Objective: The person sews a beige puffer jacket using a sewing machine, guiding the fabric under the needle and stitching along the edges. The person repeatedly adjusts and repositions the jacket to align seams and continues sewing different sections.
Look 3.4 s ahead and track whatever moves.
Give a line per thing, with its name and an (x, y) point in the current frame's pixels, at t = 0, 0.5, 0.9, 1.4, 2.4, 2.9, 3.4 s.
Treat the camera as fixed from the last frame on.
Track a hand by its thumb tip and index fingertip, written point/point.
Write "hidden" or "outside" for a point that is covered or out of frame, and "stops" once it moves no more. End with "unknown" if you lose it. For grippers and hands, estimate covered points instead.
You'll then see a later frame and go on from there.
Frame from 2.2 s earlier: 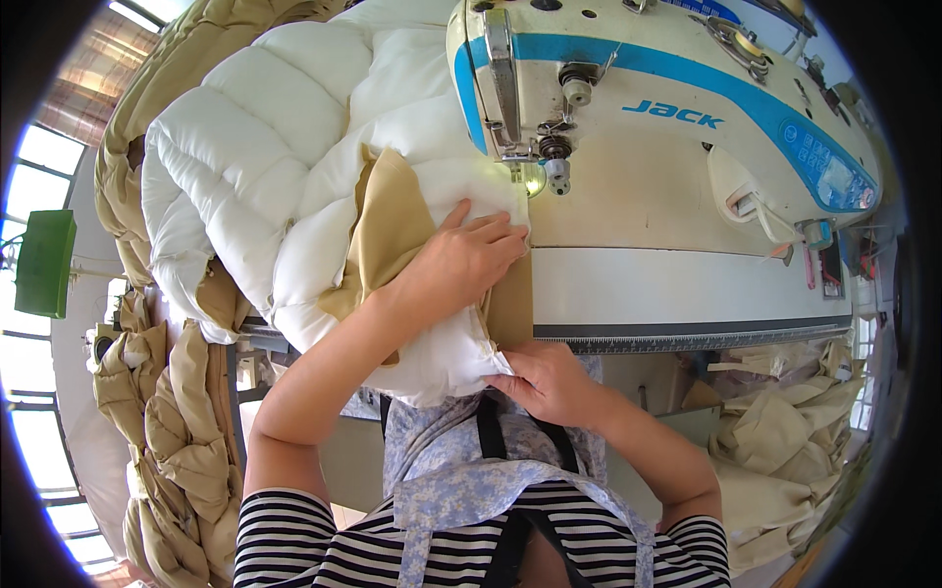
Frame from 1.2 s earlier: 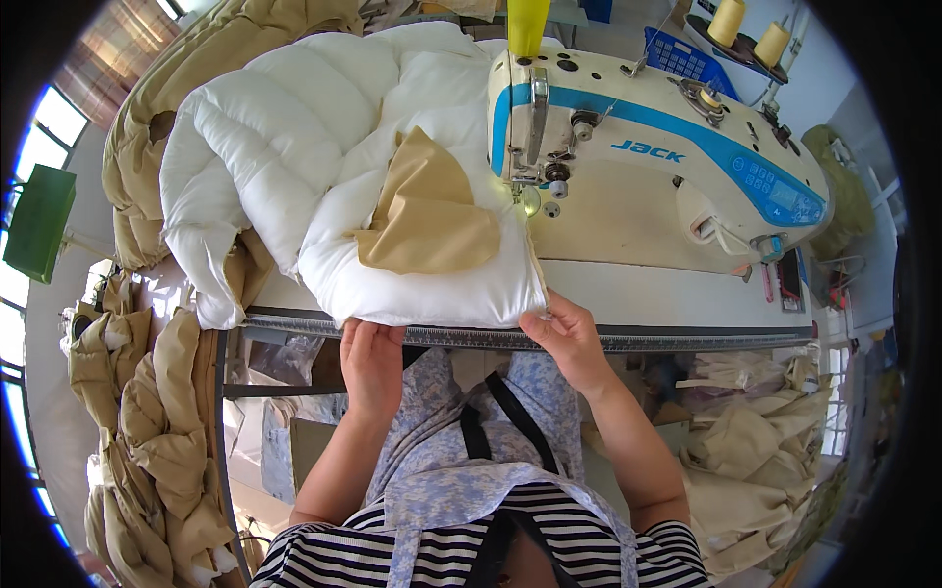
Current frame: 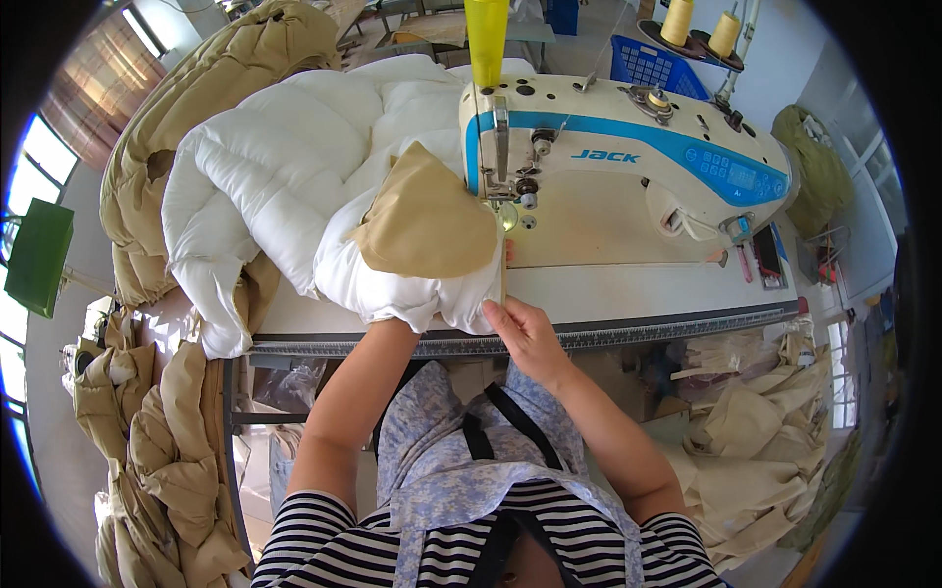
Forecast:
left hand: (421, 215)/(437, 206) (431, 235)/(448, 227) (426, 236)/(442, 227) (427, 233)/(441, 223) (427, 228)/(437, 217) (446, 235)/(453, 223) (451, 232)/(454, 218)
right hand: (484, 307)/(485, 324) (516, 334)/(510, 314) (500, 339)/(495, 330) (499, 340)/(496, 332) (502, 343)/(497, 333) (510, 340)/(502, 333) (511, 338)/(503, 330)

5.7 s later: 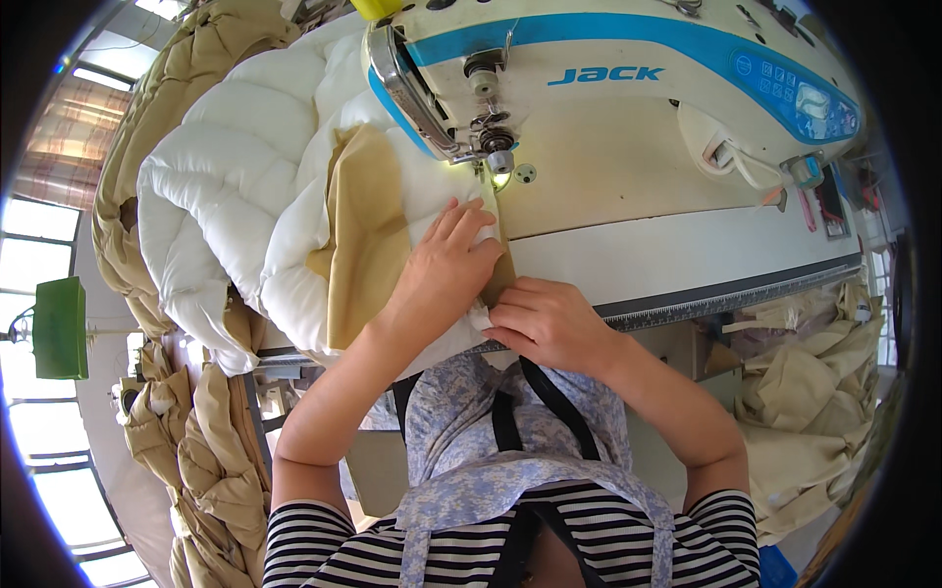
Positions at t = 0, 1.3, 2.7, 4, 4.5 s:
beige puffer jacket with white padding facing out: (309, 198) (306, 215) (301, 217) (295, 203) (295, 202)
left hand: (484, 259)/(494, 249) (416, 265)/(423, 234) (492, 299)/(483, 281) (457, 274)/(447, 269) (448, 267)/(443, 263)
right hand: (489, 335)/(500, 325) (484, 312)/(488, 293) (504, 296)/(505, 283) (482, 274)/(483, 265) (477, 266)/(480, 257)

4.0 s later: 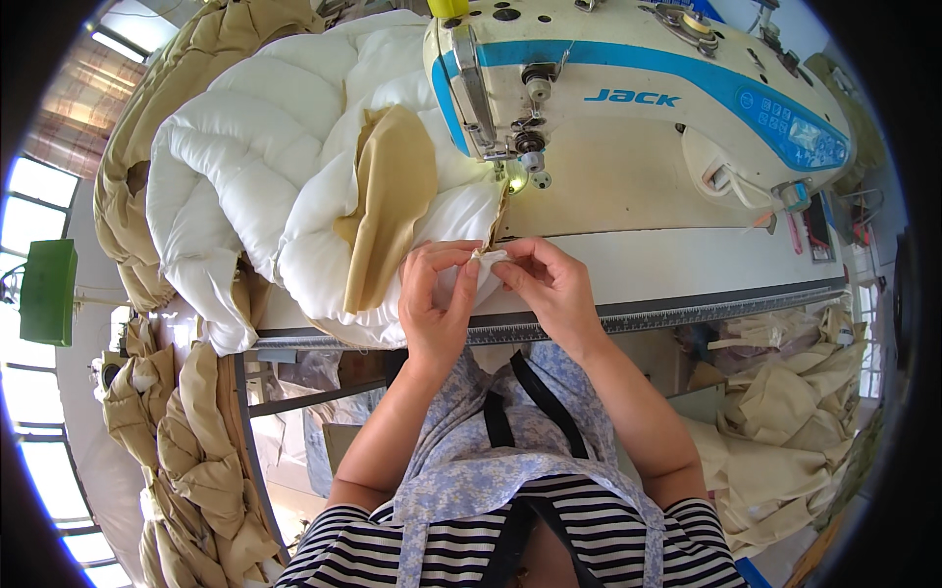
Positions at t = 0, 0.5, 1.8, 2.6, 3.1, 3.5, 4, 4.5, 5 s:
left hand: (473, 265)/(464, 259) (464, 258)/(459, 254) (504, 288)/(499, 257) (508, 251)/(511, 235) (498, 249)/(517, 230) (495, 229)/(510, 206) (504, 254)/(493, 227) (500, 239)/(492, 226) (498, 246)/(495, 229)
right hand: (495, 267)/(497, 260) (492, 259)/(495, 252) (530, 267)/(518, 253) (536, 299)/(528, 291) (537, 302)/(527, 290) (526, 271)/(523, 263) (526, 239)/(523, 225) (524, 235)/(523, 220) (517, 242)/(527, 231)

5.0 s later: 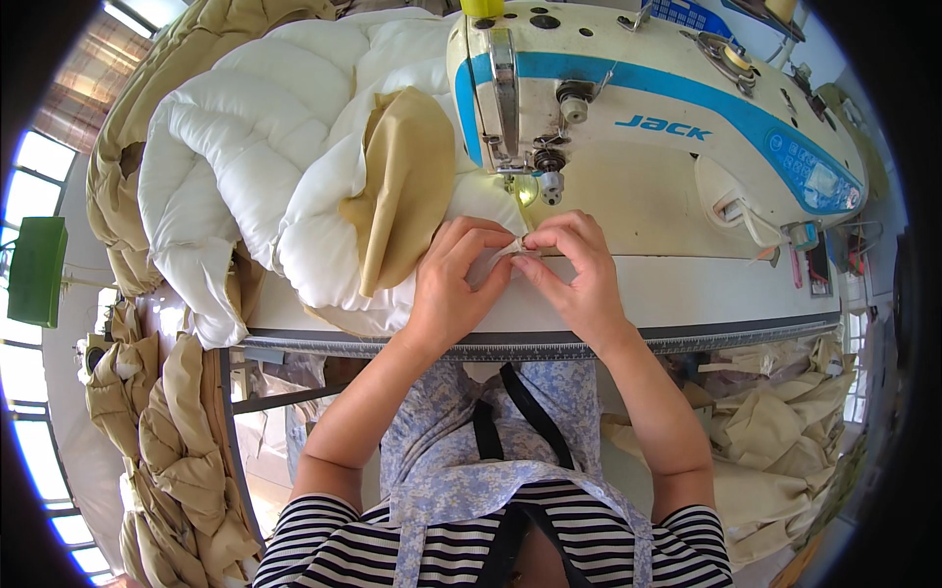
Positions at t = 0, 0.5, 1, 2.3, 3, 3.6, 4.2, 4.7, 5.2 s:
beige puffer jacket with white padding facing out: (321, 168) (319, 168) (321, 167) (326, 159) (324, 161) (322, 159) (318, 152) (319, 153) (316, 143)
left hand: (503, 261)/(502, 244) (502, 266)/(501, 247) (508, 258)/(501, 250) (482, 240)/(477, 233) (490, 256)/(505, 234) (488, 278)/(506, 256) (472, 256)/(507, 232) (472, 258)/(505, 232) (469, 233)/(504, 216)
right hand: (523, 258)/(535, 248) (521, 264)/(525, 252) (523, 252)/(525, 240) (508, 237)/(510, 222) (536, 256)/(531, 245) (539, 279)/(530, 266) (539, 239)/(526, 227) (541, 253)/(526, 240) (542, 228)/(526, 218)

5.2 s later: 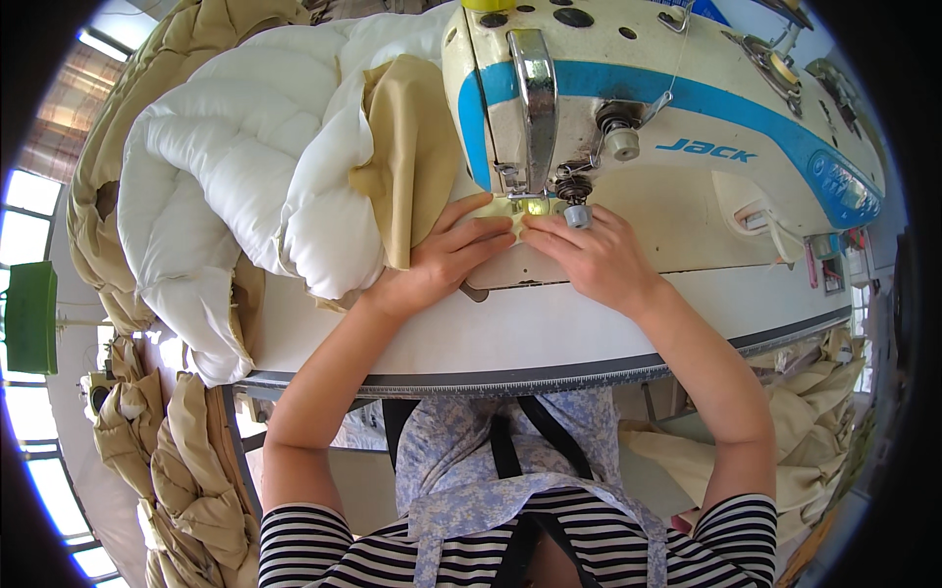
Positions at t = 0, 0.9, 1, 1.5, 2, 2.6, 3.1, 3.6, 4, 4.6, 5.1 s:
beige puffer jacket with white padding facing out: (294, 169) (287, 152) (289, 151) (288, 167) (272, 184) (261, 232) (262, 274) (256, 308) (299, 362) (48, 256) (261, 344)
left hand: (473, 253)/(511, 234) (471, 210)/(502, 195) (470, 209)/(501, 194) (480, 207)/(498, 193) (399, 205)/(415, 200) (337, 393)/(357, 359) (365, 375)/(285, 303) (375, 418)/(358, 370) (346, 475)/(341, 447) (51, 362)/(43, 353) (318, 151)/(285, 102)
right hand: (553, 244)/(534, 234) (560, 235)/(532, 216) (561, 235)/(534, 216) (569, 227)/(564, 227) (590, 248)/(570, 242) (466, 199)/(457, 199) (399, 473)/(377, 448) (282, 223)/(288, 167) (222, 293)/(250, 246) unknown

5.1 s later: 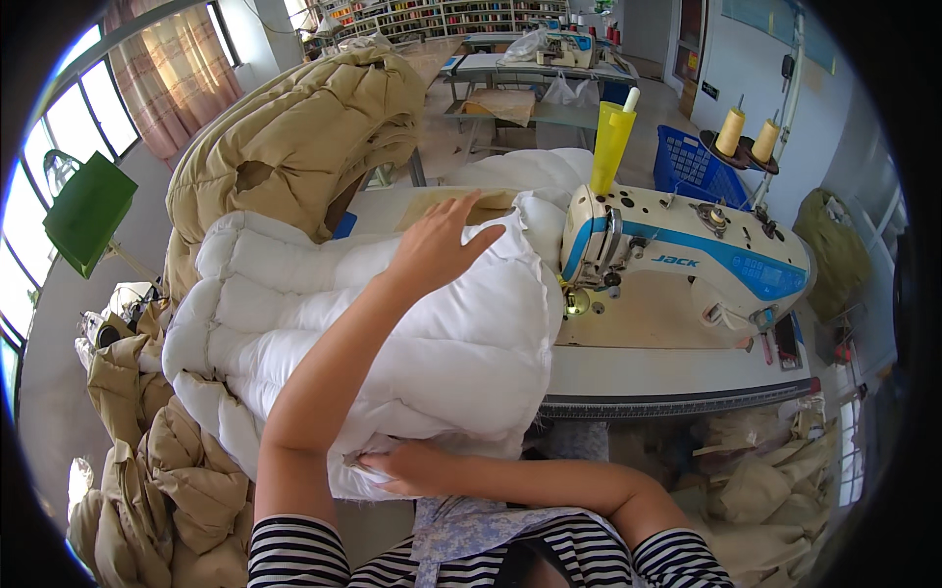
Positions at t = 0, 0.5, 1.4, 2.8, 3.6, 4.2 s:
beige puffer jacket with white padding facing out: (383, 338) (391, 328) (376, 353) (397, 350) (387, 355) (289, 322)
left hand: (484, 229)/(461, 192) (390, 182)/(396, 184) (438, 212)/(413, 241) (487, 234)/(488, 201) (522, 255)/(523, 238) (155, 52)/(166, 48)
right hand: (381, 486)/(358, 461) (498, 426)/(489, 425) (409, 513)/(391, 490) (526, 247)/(521, 241) (539, 265)/(543, 250) (403, 435)/(395, 418)

